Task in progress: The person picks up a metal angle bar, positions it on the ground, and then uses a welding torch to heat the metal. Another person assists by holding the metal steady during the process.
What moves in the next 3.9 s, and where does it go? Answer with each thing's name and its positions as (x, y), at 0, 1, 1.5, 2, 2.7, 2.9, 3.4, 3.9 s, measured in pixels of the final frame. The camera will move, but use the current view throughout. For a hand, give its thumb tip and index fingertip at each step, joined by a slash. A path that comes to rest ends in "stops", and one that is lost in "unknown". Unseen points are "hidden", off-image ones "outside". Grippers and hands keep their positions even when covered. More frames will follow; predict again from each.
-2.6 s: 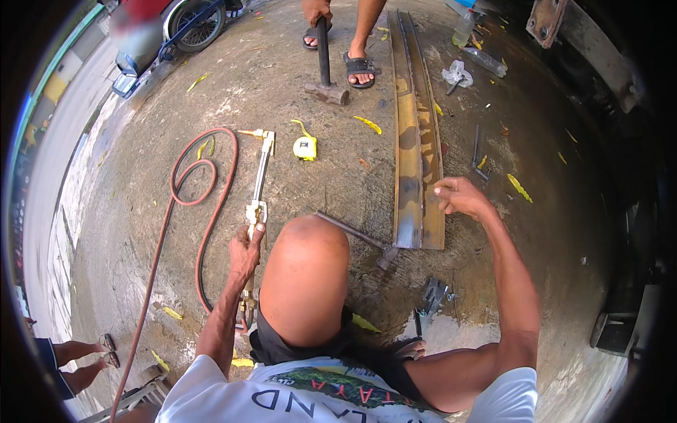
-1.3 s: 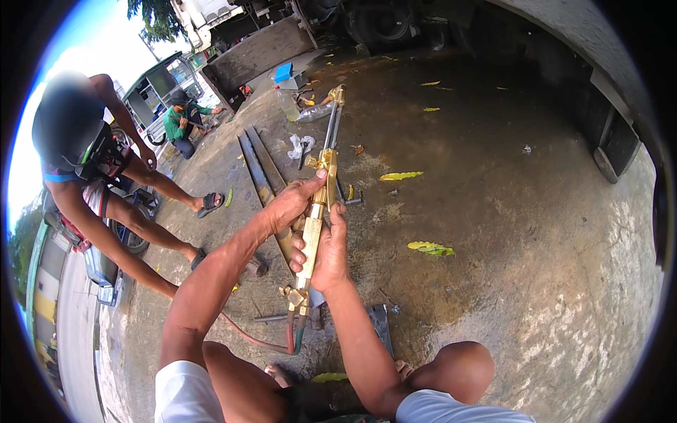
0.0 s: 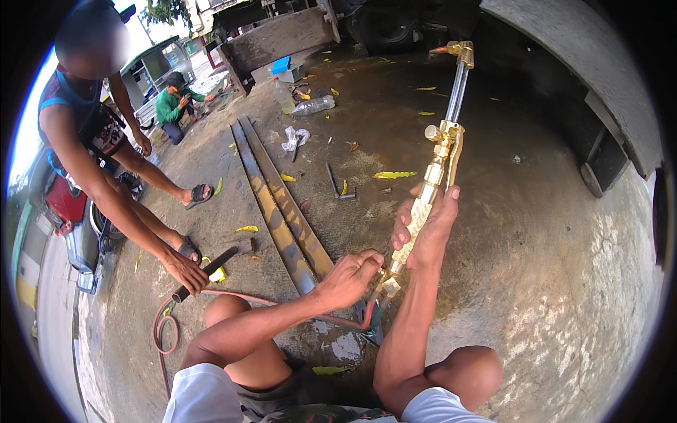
brass cutting torch with hoses: (436, 171) (405, 197) (384, 204) (390, 206) (376, 198) (369, 200) (374, 192) (392, 182)
sledgehammer with black handle: (219, 262) (227, 280) stops
yellow tape measure: (217, 274) (217, 274) (217, 274) (210, 270) (242, 278) (264, 283) (249, 284) (249, 284)
left hand: (380, 258)/(380, 271) (240, 286)/(232, 282) (259, 326)/(256, 316) (225, 281)/(205, 268) (256, 288)/(236, 274) (276, 298)/(259, 280) (243, 139)/(214, 100) (316, 99)/(299, 77)
right hand: (462, 189)/(415, 193) (432, 190)/(400, 208) (410, 192)/(379, 212) (421, 205)/(386, 224) (407, 198)/(372, 218) (402, 198)/(366, 219) (410, 195)/(366, 207) (421, 198)/(373, 196)

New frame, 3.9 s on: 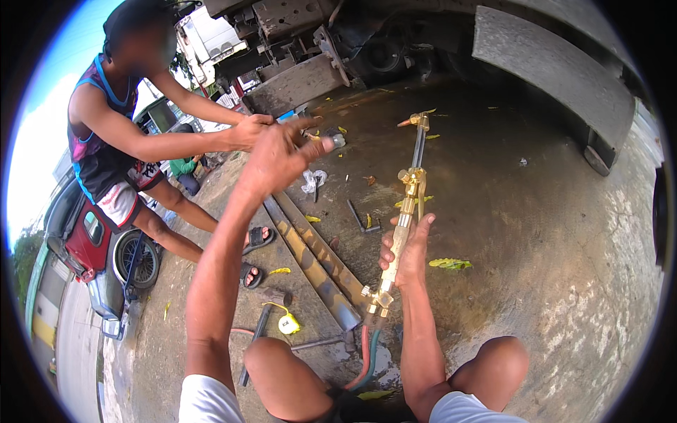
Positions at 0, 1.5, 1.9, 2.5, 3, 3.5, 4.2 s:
brass cutting torch with hoses: (408, 206) (425, 192) (424, 193) (426, 193) (428, 193) (418, 196) (421, 198)
pink lighter: hidden hidden hidden hidden (224, 77) (218, 191) hidden
left hand: (331, 143)/(310, 124) (379, 267)/(377, 281) (379, 270)/(374, 285) (382, 273)/(372, 290) (386, 272)/(375, 292) (235, 219)/(224, 177) (282, 256)/(294, 232)
right hand: (437, 216)/(393, 223) (449, 214)/(411, 214) (445, 213)/(409, 215) (448, 215)/(406, 216) stops

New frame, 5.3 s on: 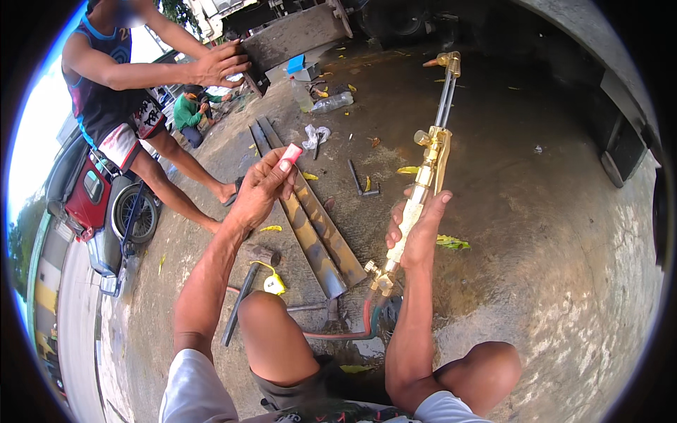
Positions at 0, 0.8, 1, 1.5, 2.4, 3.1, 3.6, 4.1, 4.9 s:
brass cutting torch with hoses: (426, 173) (432, 169) (432, 165) (439, 161) (440, 157) (475, 177) (456, 167) stops
pink lighter: (290, 157) (377, 92) (395, 79) (412, 52) (418, 88) (388, 229) (425, 155) (447, 129) (447, 117)
left hand: (288, 164)/(298, 154) (381, 92)/(374, 90) (392, 79)/(386, 80) (409, 57)/(405, 57) (432, 110)/(419, 112) (402, 233)/(403, 234) (445, 148)/(431, 143) (458, 121)/(437, 136) (457, 120)/(438, 147)
right hand: (456, 195)/(406, 194) (457, 190)/(408, 188) (455, 191)/(406, 188) (460, 198)/(408, 186) (463, 196)/(415, 185) (488, 197)/(450, 188) (467, 188)/(428, 188) (460, 185)/(423, 188) (462, 187)/(428, 193)

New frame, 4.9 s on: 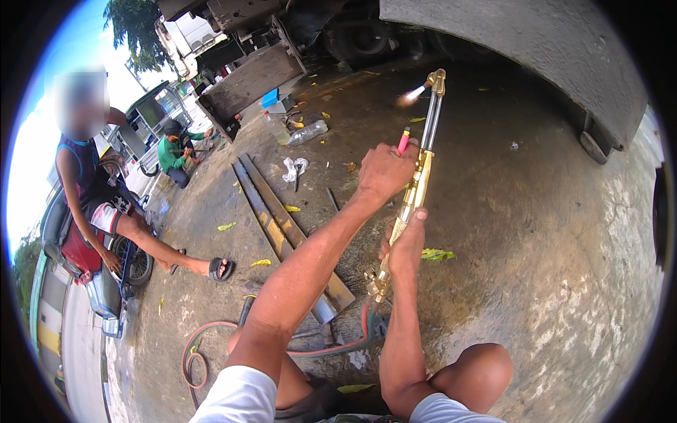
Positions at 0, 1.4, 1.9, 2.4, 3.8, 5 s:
brass cutting torch with hoses: (416, 188) (266, 81) (275, 77) (279, 87) stops
pink lighter: (404, 141) (232, 83) (241, 88) (260, 151) (270, 169) (229, 70)
left hand: (414, 142)/(400, 171) (256, 72)/(273, 69) (270, 84)/(287, 77) (275, 142)/(291, 139) (282, 157)/(302, 158) (251, 57)/(268, 55)
right hand: (426, 207)/(397, 217) (257, 87)/(283, 60) (268, 87)/(289, 65) (270, 91)/(292, 72) stops

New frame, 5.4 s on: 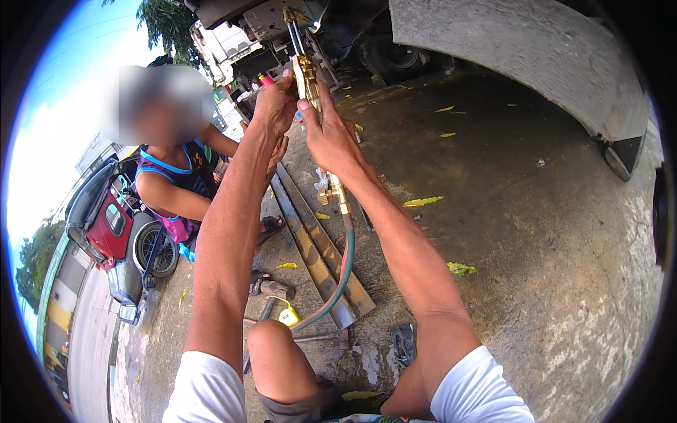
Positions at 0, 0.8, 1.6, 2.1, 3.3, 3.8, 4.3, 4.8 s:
pink lighter: (267, 81) (267, 82) (273, 156) (308, 226) stops
left hand: (286, 71)/(301, 71) (287, 72)/(301, 74) (285, 138)/(302, 140) (319, 214)/(330, 219) stops

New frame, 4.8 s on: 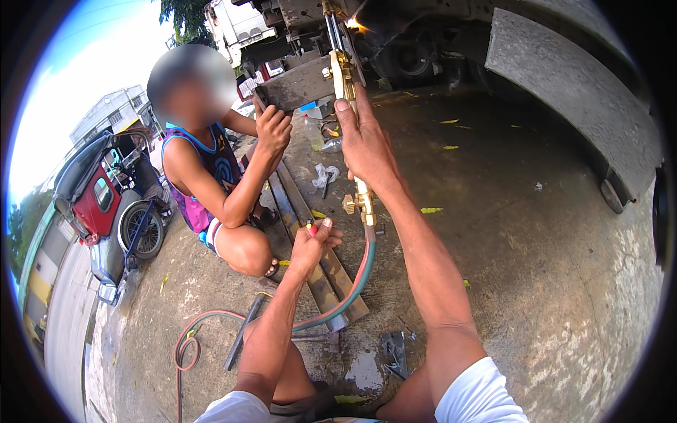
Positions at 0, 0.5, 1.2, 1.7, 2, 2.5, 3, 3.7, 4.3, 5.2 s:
brass cutting torch with hoses: (345, 95) (348, 95) (353, 91) (352, 92) (351, 93) (351, 93) (385, 96) (374, 101) stops
right hand: (339, 103)/(359, 91) (343, 101)/(360, 90) (348, 96)/(364, 83) (348, 97)/(363, 85) (348, 98)/(363, 85) (346, 98)/(362, 86) (400, 93)/(371, 115) (391, 100)/(361, 124) stops

